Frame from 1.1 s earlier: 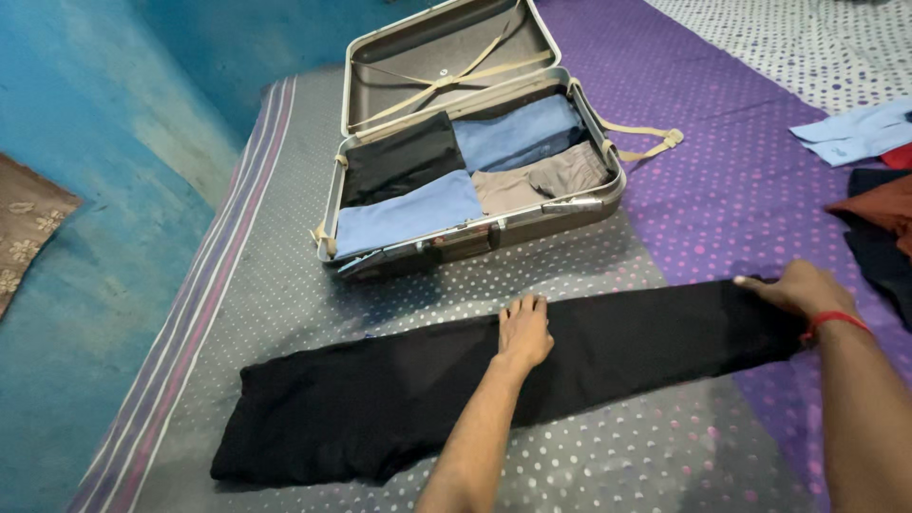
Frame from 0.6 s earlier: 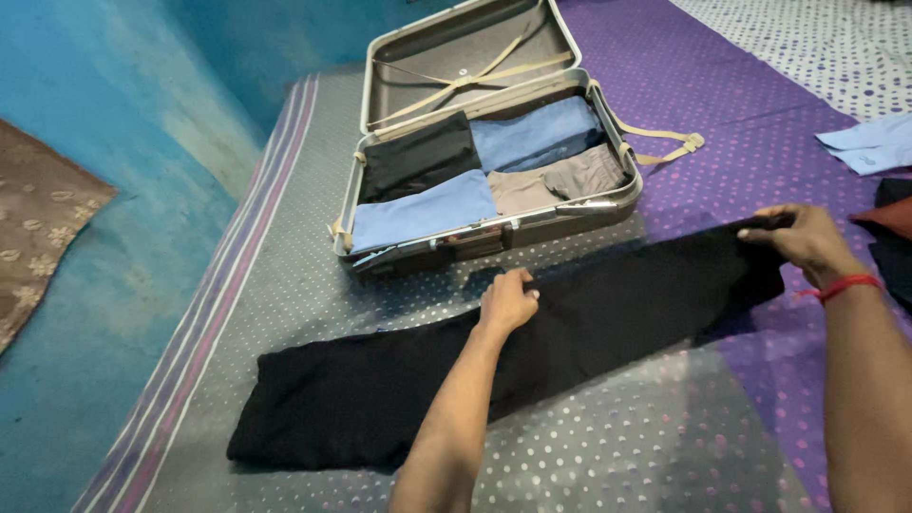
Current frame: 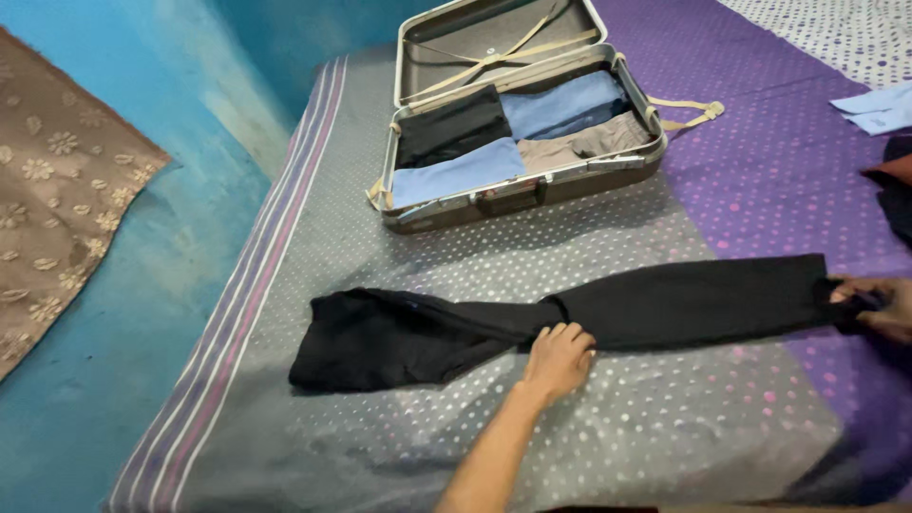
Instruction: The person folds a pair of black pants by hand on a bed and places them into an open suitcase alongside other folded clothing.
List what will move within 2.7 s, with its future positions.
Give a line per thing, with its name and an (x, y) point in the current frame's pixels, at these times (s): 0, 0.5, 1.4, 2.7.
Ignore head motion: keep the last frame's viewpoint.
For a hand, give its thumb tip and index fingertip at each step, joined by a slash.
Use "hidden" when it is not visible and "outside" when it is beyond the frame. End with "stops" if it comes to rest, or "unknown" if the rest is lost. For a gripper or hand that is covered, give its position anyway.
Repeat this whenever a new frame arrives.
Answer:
black pants: (549, 321) (522, 320) (475, 327) (491, 316)
left hand: (592, 355)/(592, 344) (468, 312)/(464, 302) (358, 271)/(369, 285) (329, 356)/(318, 357)
right hand: (822, 298)/(810, 278) (619, 243)/(607, 228) (385, 300)/(370, 285) (405, 375)/(378, 349)

